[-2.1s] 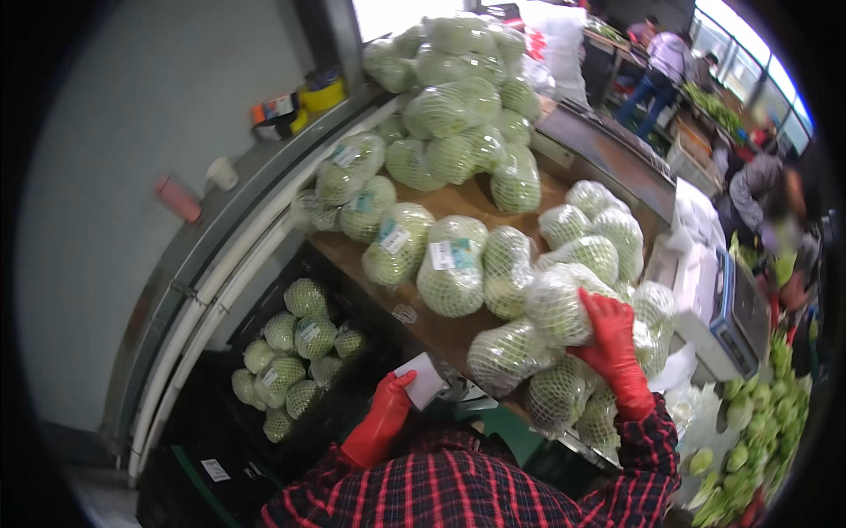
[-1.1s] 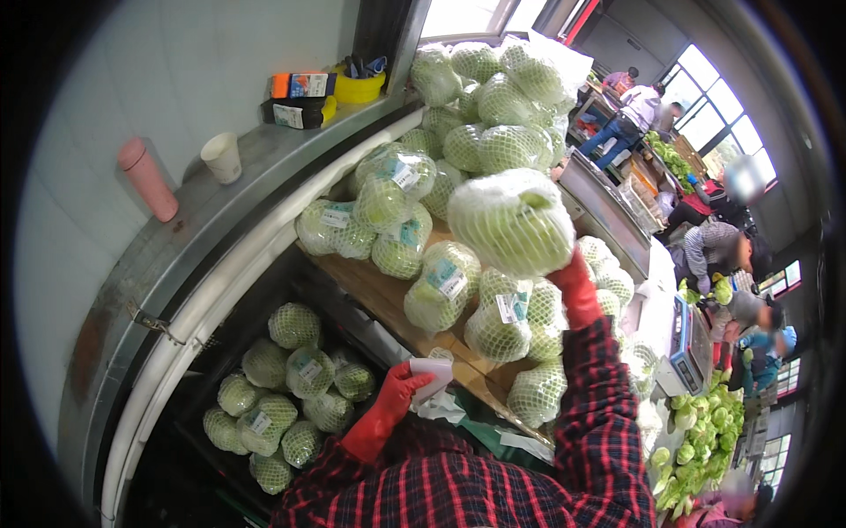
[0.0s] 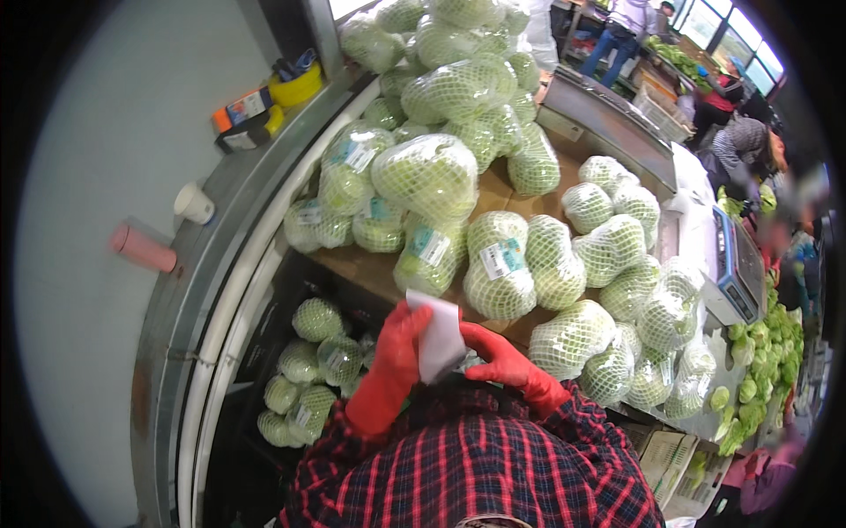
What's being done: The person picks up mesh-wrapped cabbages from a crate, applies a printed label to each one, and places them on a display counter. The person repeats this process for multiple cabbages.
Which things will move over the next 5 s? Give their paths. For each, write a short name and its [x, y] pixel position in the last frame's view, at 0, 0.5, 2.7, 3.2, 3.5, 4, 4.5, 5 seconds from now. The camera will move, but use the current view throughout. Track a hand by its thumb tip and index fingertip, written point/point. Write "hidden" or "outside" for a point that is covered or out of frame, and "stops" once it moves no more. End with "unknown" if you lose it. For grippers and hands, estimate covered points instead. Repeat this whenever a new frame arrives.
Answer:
white label backing strip: [438, 335] [437, 318] [463, 307] [477, 293] [470, 287] [472, 287] [505, 328] [500, 341]
printed teal and white label: hidden hidden hidden [585, 278] [536, 265] [539, 263] stops
left hand: [417, 310]/[432, 303] [432, 311]/[433, 302] [464, 305]/[463, 296] [499, 308]/[494, 304] [498, 312]/[492, 307] [507, 308]/[497, 306] [504, 306]/[509, 306] [497, 319]/[500, 318]
right hand: [464, 363]/[453, 319] [461, 340]/[457, 311] [484, 346]/[474, 322] [602, 277]/[608, 271] [549, 260]/[556, 256] [532, 283]/[530, 261] [527, 354]/[532, 311] [514, 365]/[530, 331]

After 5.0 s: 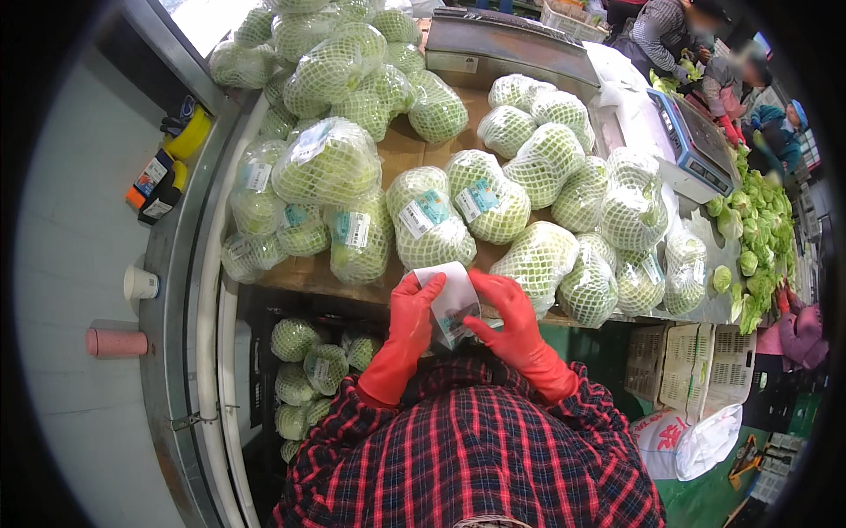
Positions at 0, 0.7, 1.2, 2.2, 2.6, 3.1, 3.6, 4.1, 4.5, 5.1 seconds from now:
white label backing strip: [449, 298] [421, 291] [475, 317] [515, 288] [490, 289] [526, 285] [498, 220] [493, 227] [510, 222] [445, 293]
mesh-wrapped cabbage pack: [634, 198] [634, 198] [634, 198] [634, 198] [634, 198] [634, 198] [634, 198] [634, 198] [634, 198] [597, 198]
printed teal and white label: hidden hidden hidden [558, 327] [594, 267] stops
left hand: [441, 276]/[445, 273] [405, 274]/[407, 270] [458, 281]/[470, 284] [485, 263]/[481, 252] [479, 272]/[476, 262] [515, 251]/[520, 246] [511, 225]/[511, 215] [500, 207]/[496, 199] [519, 234]/[515, 226] [424, 287]/[424, 269]
right hand: [472, 318]/[473, 277] [542, 265]/[565, 243] [500, 334]/[502, 284] [576, 330]/[577, 321] [598, 276]/[617, 261] [572, 300]/[579, 249] [533, 268]/[548, 218] [621, 286]/[625, 285] [652, 197]/[666, 184] [609, 222]/[631, 169]

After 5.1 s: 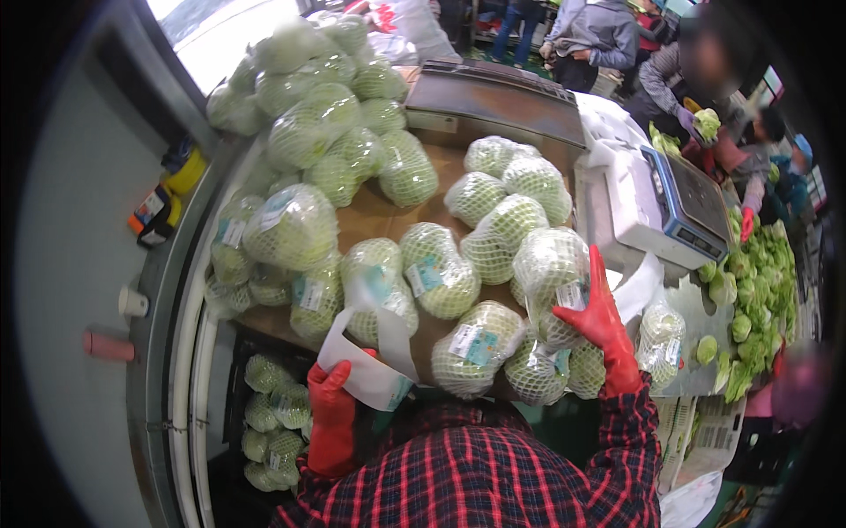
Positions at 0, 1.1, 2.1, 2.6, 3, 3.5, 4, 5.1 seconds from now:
white label backing strip: [366, 370] [324, 369] [319, 345] [330, 357] [351, 370] [320, 323] [341, 344] [337, 372]
mesh-wrapped cabbage pack: [553, 280] [434, 295] stops
printed teal and white label: hidden hidden [355, 381] [559, 265] stops
left hand: [345, 362]/[352, 344] [309, 351]/[329, 337] [295, 334]/[309, 327] [298, 354]/[313, 340] [317, 356]/[327, 344] [262, 311]/[292, 288] [333, 339]/[333, 331] [317, 369]/[323, 357]
right hand: [561, 306]/[595, 249] [374, 401]/[358, 351] [380, 400]/[369, 391] [562, 271]/[578, 264] [528, 280]/[536, 257] [374, 354]/[360, 300] [376, 377]/[357, 370] [475, 239]/[460, 204]

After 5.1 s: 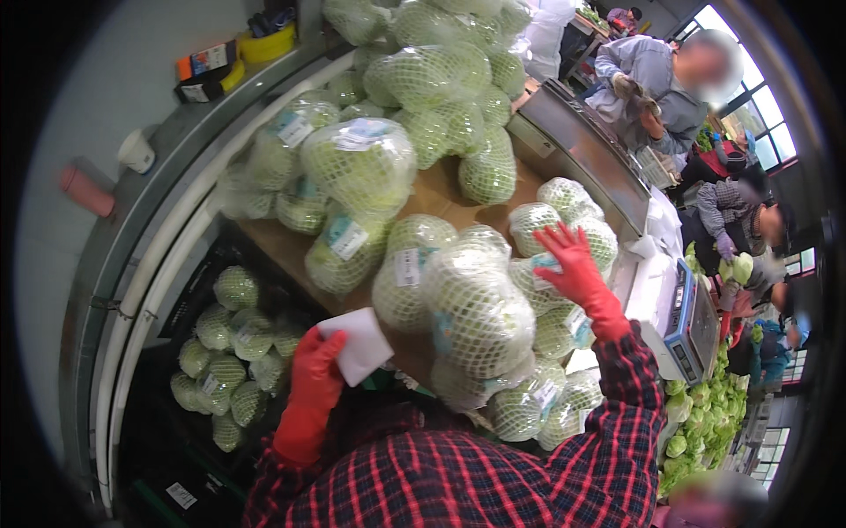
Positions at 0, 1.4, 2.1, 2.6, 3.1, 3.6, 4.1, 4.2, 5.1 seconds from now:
white label backing strip: [357, 343] [314, 272] [357, 296] [414, 225] [415, 234] [370, 213] [359, 224] [366, 218] [346, 243]
mesh-wrapped cabbage pack: [595, 242] [595, 242] [595, 242] [595, 242] [595, 242] [595, 242] [588, 239] [593, 240] [616, 290]
left hand: [338, 332]/[346, 320] [297, 275]/[301, 268] [342, 288]/[345, 269] [399, 233]/[406, 215] [370, 190]/[374, 185] [356, 207]/[350, 199] [352, 227]/[346, 214] [363, 227]/[356, 214] [339, 258]/[328, 244]
right hand: [537, 272]/[541, 234] [571, 215]/[567, 207] [517, 225]/[530, 192] [411, 289]/[446, 221] [493, 330]/[501, 319] [594, 269]/[614, 261] [579, 267]/[613, 239] [587, 268]/[621, 241] [582, 213]/[594, 222]

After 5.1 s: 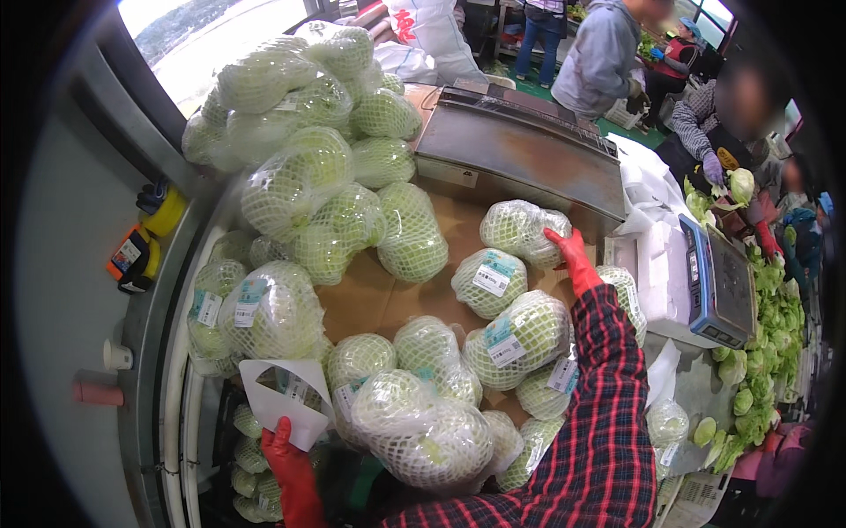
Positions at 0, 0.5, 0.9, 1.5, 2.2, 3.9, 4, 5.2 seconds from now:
white label backing strip: [287, 400] [294, 393] [320, 412] [289, 443] [306, 449] [229, 428] [229, 431] [198, 384]
mesh-wrapped cabbage pack: [525, 231] [612, 290] [563, 387] stops
left hand: [282, 420]/[275, 404] [286, 410]/[287, 395] [312, 431]/[319, 414] [285, 464]/[295, 445] [324, 459]/[325, 445] [218, 416]/[218, 409] [206, 412]/[207, 403] [158, 373]/[170, 357]
right hand: [542, 230]/[564, 228] [612, 337]/[686, 308] [546, 482]/[552, 477] [329, 489]/[322, 450] [372, 521]/[366, 519] [277, 466]/[263, 465] [279, 460]/[267, 461] [248, 425]/[225, 379]

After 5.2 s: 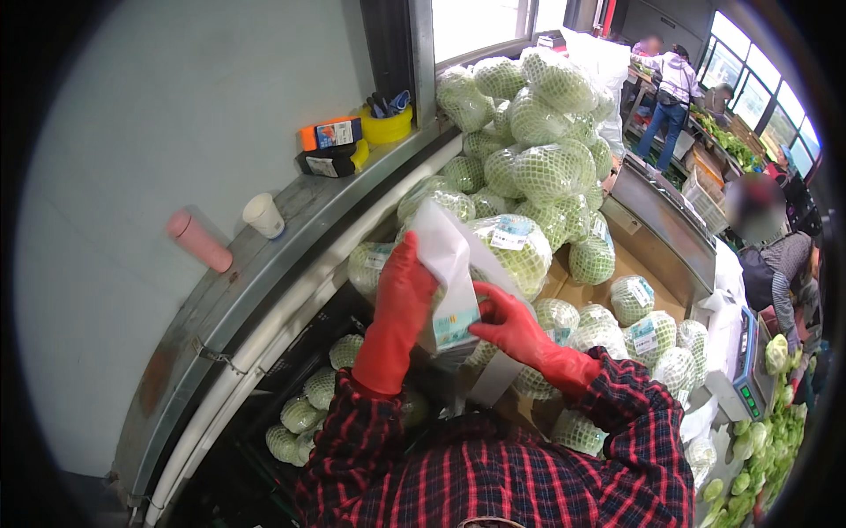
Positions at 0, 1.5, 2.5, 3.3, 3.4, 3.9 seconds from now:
white label backing strip: [449, 275] [419, 320] [452, 272] [467, 272] [466, 276] [430, 325]
printed teal and white label: [455, 329] [561, 219] stops
left hand: [418, 243]/[432, 237] [399, 327]/[395, 319] [422, 250]/[440, 239] [461, 277]/[466, 275] [451, 274]/[458, 275] [398, 312]/[410, 310]
right hand: [473, 333]/[469, 284] [561, 231]/[563, 203] [483, 322]/[476, 266] [480, 310]/[471, 296] [484, 321]/[474, 309] [563, 216]/[568, 175]

